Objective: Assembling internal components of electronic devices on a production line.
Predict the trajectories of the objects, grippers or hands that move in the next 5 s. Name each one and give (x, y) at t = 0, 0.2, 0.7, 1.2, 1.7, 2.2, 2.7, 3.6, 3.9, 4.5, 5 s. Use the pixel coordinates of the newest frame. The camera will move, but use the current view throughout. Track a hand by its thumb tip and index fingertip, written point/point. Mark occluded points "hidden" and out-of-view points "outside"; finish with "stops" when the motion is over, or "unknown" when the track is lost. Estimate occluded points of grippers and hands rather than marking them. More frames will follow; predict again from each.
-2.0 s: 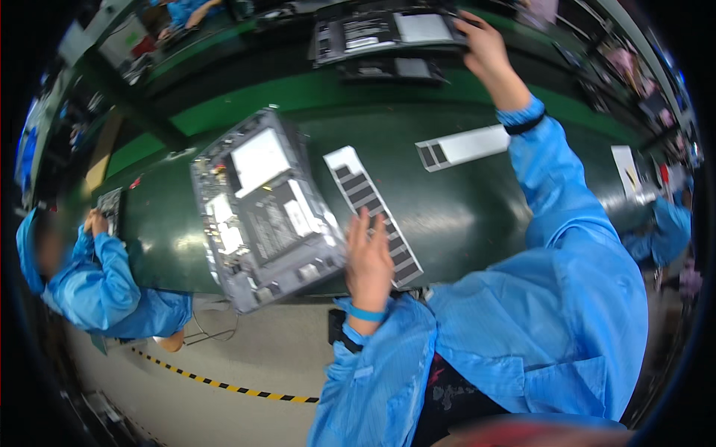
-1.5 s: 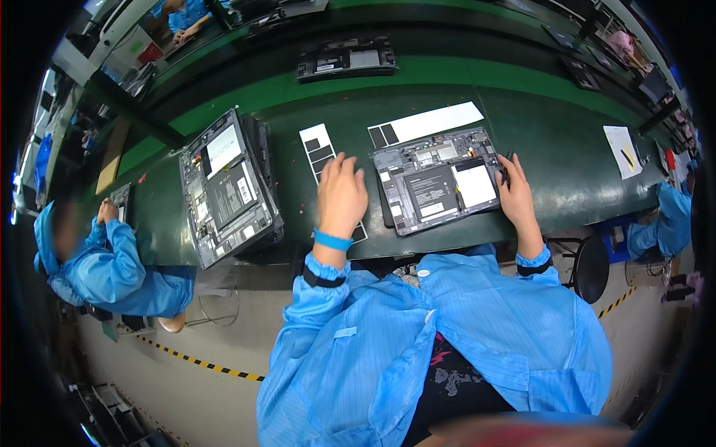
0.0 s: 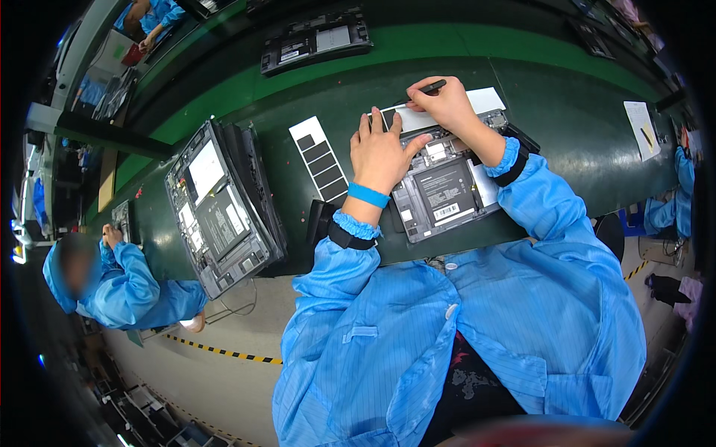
black tweezers: (423, 92) (420, 94) (425, 91) (487, 111) (485, 119) (485, 124) (492, 108) (342, 128) (338, 134) (341, 130) (476, 119)
small black adhesive patch: (390, 117) (390, 117) (393, 117) (448, 128) (445, 132) (448, 133) hidden hidden hidden hidden hidden
small black adhesive patch: hidden hidden hidden hidden hidden hidden hidden (331, 154) (331, 154) (332, 153) (439, 132)
left hand: (426, 138)/(395, 114) (427, 139)/(393, 114) (425, 139)/(397, 116) (426, 124)/(417, 128) (443, 135)/(437, 142) (449, 135)/(437, 148) (445, 134)/(424, 149) (353, 173)/(320, 156) (355, 175)/(316, 158) (357, 175)/(318, 155) (378, 168)/(373, 147)
right hand: (411, 91)/(408, 93) (412, 95)/(414, 96) (413, 88)/(410, 89) (482, 107)/(474, 107) (479, 118)/(472, 116) (476, 121)/(471, 120) (485, 104)/(479, 104) (331, 133)/(336, 128) (330, 139)/(334, 135) (330, 136)/(332, 133) (467, 114)/(460, 113)

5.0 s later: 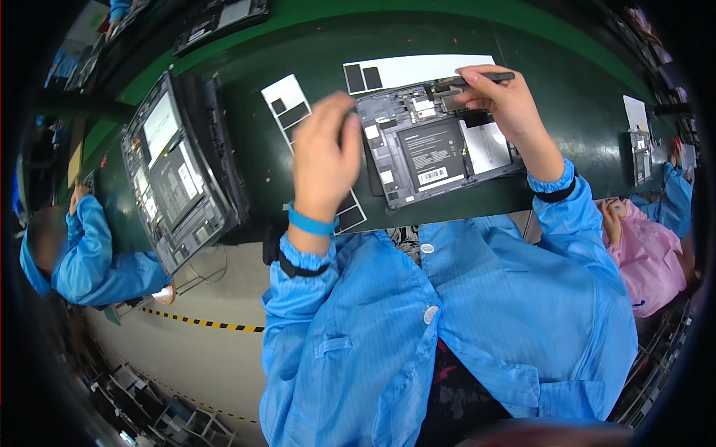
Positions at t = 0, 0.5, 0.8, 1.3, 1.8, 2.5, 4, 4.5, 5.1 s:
black tweezers: (475, 79) (448, 94) (450, 94) (452, 94) (459, 88) (317, 71) (508, 85) stops
small black adhesive patch: (432, 89) (406, 110) (407, 107) (410, 105) hidden hidden (399, 111) stops
small black adhesive patch: (279, 106) (279, 106) (279, 106) (279, 106) (279, 106) (291, 97) (475, 91) (477, 96) (481, 93)
left hand: (358, 123)/(354, 99) (411, 167)/(417, 141) (411, 167)/(417, 142) (429, 157)/(418, 117) (428, 148)/(416, 108) (331, 121)/(289, 97) (489, 157)/(489, 118) (490, 168)/(496, 144) (489, 159)/(496, 120)
right hand: (467, 72)/(458, 71) (441, 91)/(432, 90) (441, 88)/(434, 89) (441, 92)/(433, 90) (449, 83)/(440, 84) (302, 71)/(312, 71) (508, 81)/(498, 80) stops

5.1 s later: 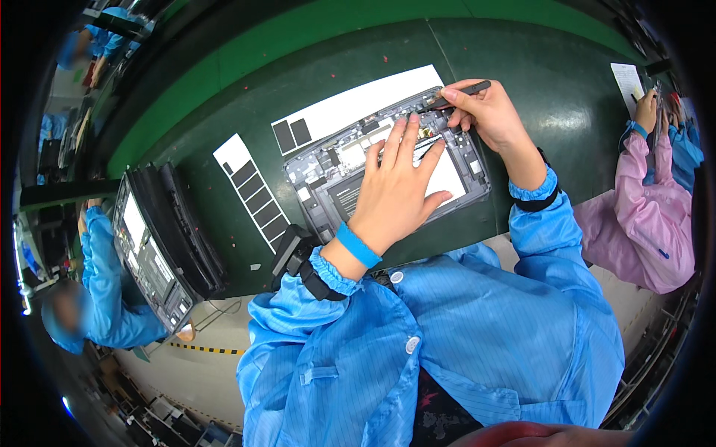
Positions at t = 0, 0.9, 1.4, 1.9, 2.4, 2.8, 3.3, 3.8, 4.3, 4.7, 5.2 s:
open tablet chassis with battery: (387, 168) (365, 190) outside (215, 75) stops
open tablet chassis with battery: (150, 253) (150, 253) (150, 253) (145, 258) (160, 274) (188, 261) (396, 182) (387, 201) stops
black tweezers: (456, 95) hidden hidden (422, 18) (444, 79) (449, 71) (460, 70) (474, 68) (331, 85) (334, 87) (339, 83)
left hand: (442, 188)/(442, 143) (335, 256)/(314, 205) (206, 298)/(224, 265) (172, 287)/(203, 258) (194, 298)/(204, 277) (249, 337)/(248, 303) (351, 234)/(363, 248) (312, 201)/(296, 216) (319, 142)/(313, 119) (323, 141)/(314, 117) (329, 142)/(317, 118)
right hand: (446, 92)/(440, 92) (479, 136)/(479, 100) outside (408, 16)/(404, 8) (433, 85)/(430, 66) (445, 69)/(428, 58) (489, 132)/(479, 109) (461, 66)/(442, 59) (324, 89)/(327, 93) (325, 93)/(326, 83) (330, 83)/(332, 83)

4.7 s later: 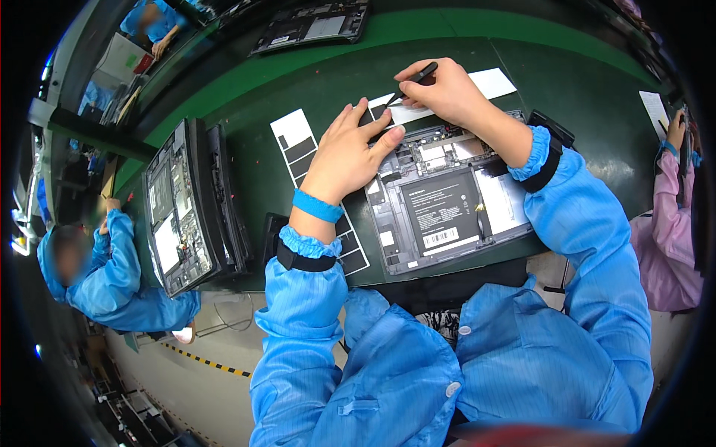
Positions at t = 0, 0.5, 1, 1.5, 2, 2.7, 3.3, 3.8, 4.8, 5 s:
black tweezers: (411, 85) (415, 82) (419, 75) (512, 102) (501, 112) (499, 115) (499, 115) (508, 99) (320, 125) (317, 127)
small black adhesive patch: (381, 114) (381, 114) (383, 106) (472, 117) (456, 129) (457, 129) (459, 128) hidden hidden hidden
small black adhesive patch: (282, 142) (282, 142) (282, 142) (282, 142) (282, 142) (282, 142) (282, 142) (282, 142) (282, 142) (297, 166)
left hand: (396, 132)/(385, 114) (403, 133)/(388, 116) (402, 132)/(388, 116) (396, 108)/(390, 114) (445, 133)/(432, 134) (449, 131)/(430, 142) (457, 133)/(430, 145) (448, 120)/(424, 149) (340, 188)/(319, 161) (342, 188)/(319, 162)
right hand: (403, 86)/(402, 81) (408, 79)/(407, 83) (407, 70)/(406, 73) (511, 94)/(499, 94) (502, 105)/(486, 103) (494, 110)/(484, 107) (493, 113)/(484, 111) (508, 91)/(495, 92) (311, 129)/(319, 125) (309, 133)/(314, 128)

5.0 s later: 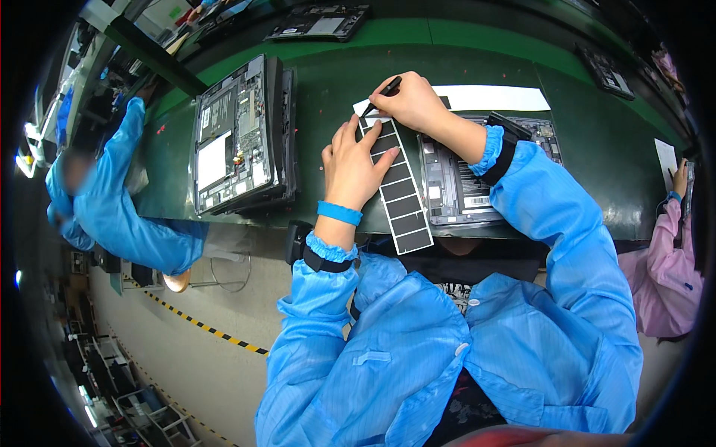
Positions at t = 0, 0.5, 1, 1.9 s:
black tweezers: (381, 96) (494, 98) (503, 124) (508, 116)
small black adhesive patch: (362, 121) (455, 112) (465, 132) hidden
left hand: (393, 152)/(377, 125) (400, 137)/(398, 125) (451, 185)/(458, 162) (483, 187)/(477, 143)
right hand: (375, 98)/(378, 97) (489, 91)/(482, 92) (496, 118)/(490, 119) (505, 109)/(497, 108)

